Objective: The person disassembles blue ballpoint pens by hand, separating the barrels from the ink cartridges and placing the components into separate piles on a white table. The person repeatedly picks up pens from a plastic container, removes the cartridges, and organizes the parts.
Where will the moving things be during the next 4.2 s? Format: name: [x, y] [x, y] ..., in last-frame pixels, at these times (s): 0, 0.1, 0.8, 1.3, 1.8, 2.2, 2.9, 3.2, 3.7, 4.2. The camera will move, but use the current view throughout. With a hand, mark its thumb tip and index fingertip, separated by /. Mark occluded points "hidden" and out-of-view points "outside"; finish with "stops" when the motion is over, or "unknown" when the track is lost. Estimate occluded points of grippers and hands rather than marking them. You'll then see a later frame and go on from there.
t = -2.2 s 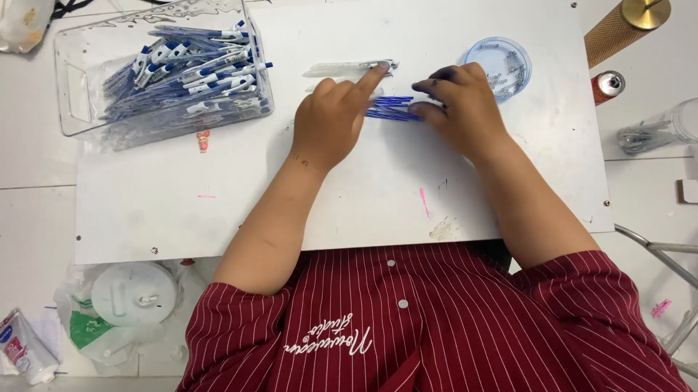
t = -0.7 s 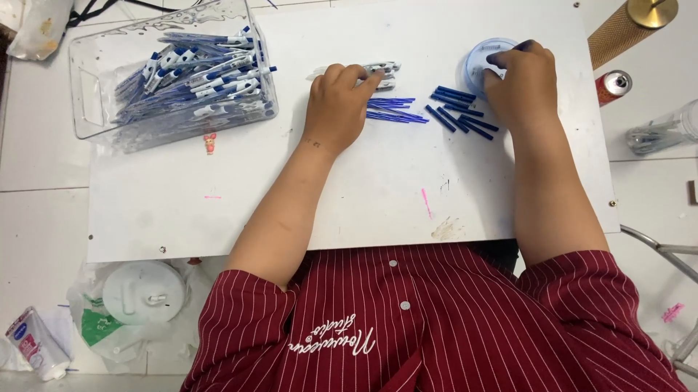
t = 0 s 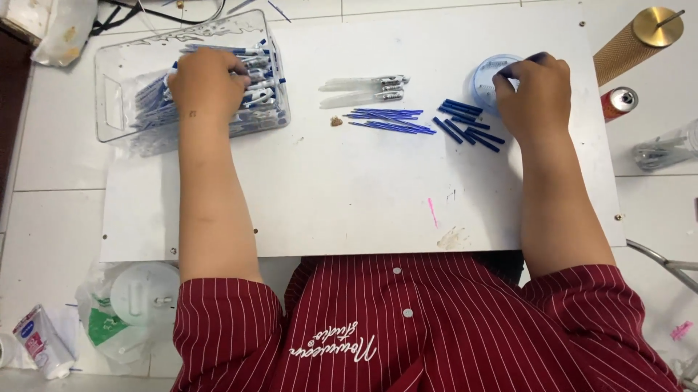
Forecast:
clear pen barrel with white clip: hidden hidden [309, 197] [324, 193] [381, 115] [384, 123] [370, 113] [363, 113] stops
thin blue ink cartridge: hidden hidden hidden hidden hidden hidden hidden [403, 102] [416, 106] [403, 113]
dark blue pen plunger: hidden hidden [318, 224] [345, 215] [420, 101] [418, 113] [441, 98] [458, 104] hidden hidden
left hand: [242, 75]/[244, 73] [238, 70]/[241, 73] [310, 84]/[324, 84] [314, 194]/[321, 182] [372, 128]/[389, 105] [398, 128]/[407, 115] [387, 119]/[403, 105] [368, 121]/[393, 102] [372, 115]/[388, 105] [378, 117]/[392, 96]
right hand: [500, 76]/[500, 73] [498, 75]/[500, 69] [469, 79]/[466, 70] [430, 103]/[431, 100] [421, 122]/[418, 110] [429, 113]/[427, 109] [475, 81]/[467, 97] [471, 101]/[480, 97] [451, 107]/[447, 100] [422, 130]/[422, 110]

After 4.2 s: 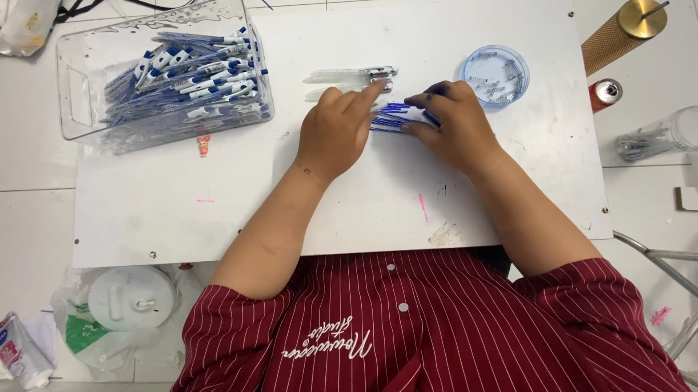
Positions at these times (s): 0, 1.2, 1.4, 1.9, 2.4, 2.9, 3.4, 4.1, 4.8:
clear pen barrel with white clip: [349, 111] [373, 133] [376, 152] stops
clear pen barrel with white clip: hidden hidden hidden hidden [174, 60] [271, 85] [346, 128] [350, 130] [340, 125]
thin blue ink cartridge: [393, 107] [390, 131] [390, 131] [390, 131] [390, 131] [390, 131] hidden hidden hidden
left hand: [367, 111]/[382, 89] [392, 143]/[404, 135] [403, 164]/[406, 149] [261, 58]/[251, 72] [254, 52]/[246, 97] [339, 121]/[321, 60] [414, 178]/[413, 106] [390, 130]/[399, 114] [390, 123]/[396, 116]
right hand: [412, 124]/[412, 103] [444, 87]/[442, 78] [475, 74]/[474, 65] [484, 68]/[491, 67] [482, 68]/[489, 68] [418, 109]/[419, 97] [396, 139]/[403, 141] [407, 118]/[407, 129] [413, 117]/[411, 119]

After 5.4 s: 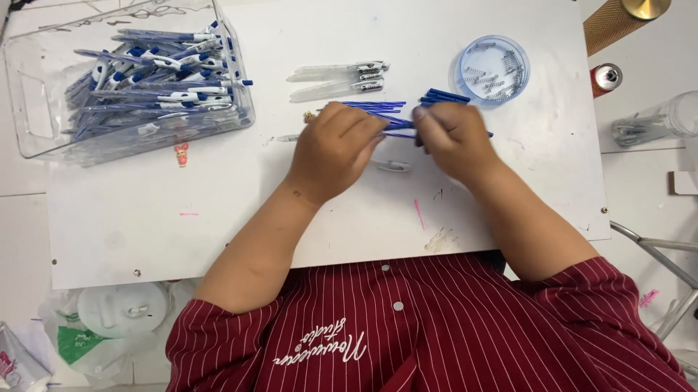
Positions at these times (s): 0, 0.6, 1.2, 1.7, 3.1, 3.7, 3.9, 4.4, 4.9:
clear pen barrel with white clip: [333, 133] [321, 121] [297, 118] [294, 114] [344, 106] [334, 98] [349, 111] [357, 135] [350, 130]
thin blue ink cartridge: [395, 126] [380, 113] [380, 113] [380, 113] hidden hidden hidden hidden hidden
dark blue pen plunger: [414, 125] [437, 109] hidden hidden hidden hidden hidden hidden hidden
left hand: [378, 131]/[382, 125] [357, 123]/[370, 124] [333, 122]/[346, 118] [325, 114]/[346, 111] [388, 112]/[393, 92] [364, 100]/[371, 106] [384, 110]/[384, 123] [358, 147]/[377, 143] [315, 91]/[297, 96]
right hand: [416, 110]/[418, 141] [439, 122]/[449, 89] [429, 124]/[425, 118] [444, 114]/[445, 100] [411, 114]/[410, 100] [406, 105]/[389, 117] [401, 101]/[393, 138] [447, 59]/[444, 74] [479, 50]/[483, 53]

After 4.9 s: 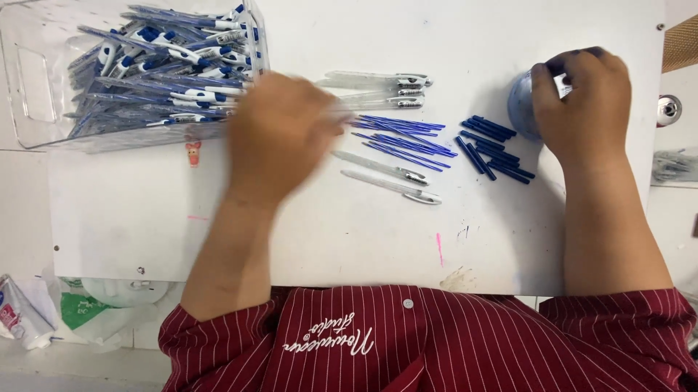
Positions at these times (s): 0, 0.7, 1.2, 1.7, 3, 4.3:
clear pen barrel with white clip: hidden [199, 77] [226, 101] [352, 162] [364, 151] [354, 140]
dark blue pen plunger: hidden hidden [283, 115] [410, 189] [438, 141] hidden
left hand: [352, 112]/[330, 113] [239, 68]/[212, 109] [269, 92]/[268, 68] [424, 183]/[413, 142] [387, 147]/[426, 133] [401, 140]/[412, 158]
right hand: [540, 72]/[544, 74] [530, 72]/[540, 73] [487, 107]/[495, 97] [420, 186]/[440, 185] [458, 140]/[459, 133] [422, 166]/[424, 152]

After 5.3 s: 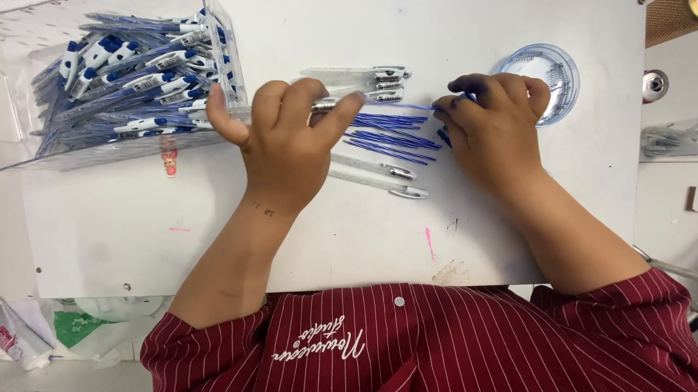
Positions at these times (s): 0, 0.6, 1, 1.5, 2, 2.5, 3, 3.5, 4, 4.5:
clear pen barrel with white clip: [284, 108] [332, 131] [334, 135] [347, 139] [350, 171] [344, 175] stops
clear pen barrel with white clip: hidden hidden hidden hidden hidden hidden [133, 92] [104, 80] [350, 157] [351, 164]
left hand: [327, 87]/[353, 107] [390, 149]/[402, 156] [390, 143]/[403, 158] [378, 141]/[402, 142] [378, 179]/[390, 162] [164, 64]/[148, 57] [169, 76]/[167, 95] [132, 72]/[140, 81] [408, 170]/[413, 140] [396, 163]/[411, 150]
right hand: [443, 114]/[437, 107] [401, 157]/[402, 142] [406, 157]/[400, 151] [441, 131]/[432, 122] [532, 84]/[538, 64] [566, 40]/[568, 41] [544, 49]/[551, 42] [532, 51]/outside [422, 161]/[422, 162] [411, 167]/[423, 167]

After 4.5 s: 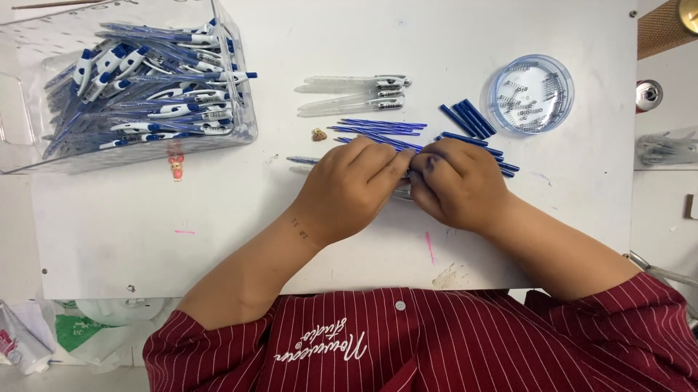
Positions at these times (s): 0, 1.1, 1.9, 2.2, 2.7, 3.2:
clear pen barrel with white clip: [351, 168] [332, 152] [344, 158] [358, 166] [353, 162] [351, 159]
left hand: [396, 167]/[410, 154] [374, 147]/[393, 149] [403, 162]/[403, 178] [412, 172]/[411, 188] [405, 176]/[398, 165] [206, 72]/[176, 66]
right hand: [410, 171]/[421, 172] [427, 153]/[428, 148] [440, 142]/[404, 155] [437, 142]/[387, 164] [503, 74]/[510, 85] [511, 70]/[520, 74]

